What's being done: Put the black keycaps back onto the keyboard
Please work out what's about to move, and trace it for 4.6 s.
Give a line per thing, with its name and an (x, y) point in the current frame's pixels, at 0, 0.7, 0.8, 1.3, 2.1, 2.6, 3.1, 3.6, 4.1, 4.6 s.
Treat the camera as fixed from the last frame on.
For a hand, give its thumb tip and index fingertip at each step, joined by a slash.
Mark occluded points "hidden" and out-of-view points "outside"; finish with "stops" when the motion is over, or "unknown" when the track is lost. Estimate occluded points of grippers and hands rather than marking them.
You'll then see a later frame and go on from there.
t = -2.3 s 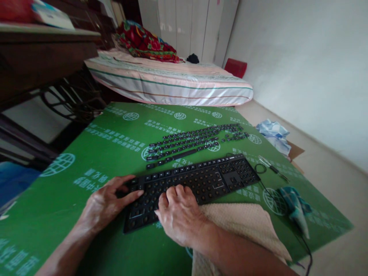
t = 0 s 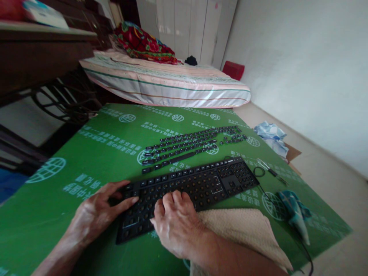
right hand: (153, 222)/(160, 207) (153, 223)/(160, 208) (153, 222)/(160, 207) (152, 222)/(160, 209) (153, 223)/(160, 207) (156, 229)/(164, 209) (185, 218)/(181, 213) (210, 202)/(207, 197) (207, 204)/(204, 198) (205, 206)/(202, 199)

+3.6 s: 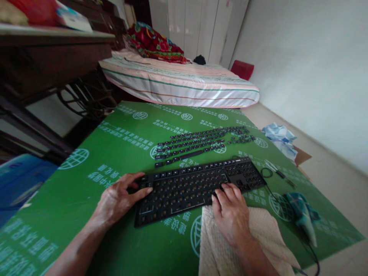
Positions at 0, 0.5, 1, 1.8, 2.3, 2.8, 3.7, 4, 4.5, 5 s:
right hand: (217, 197)/(215, 192) (215, 198)/(212, 193) (213, 199)/(210, 193) (208, 203)/(205, 196) (203, 205)/(200, 200) (198, 209)/(195, 204) (195, 208)/(193, 201) stops

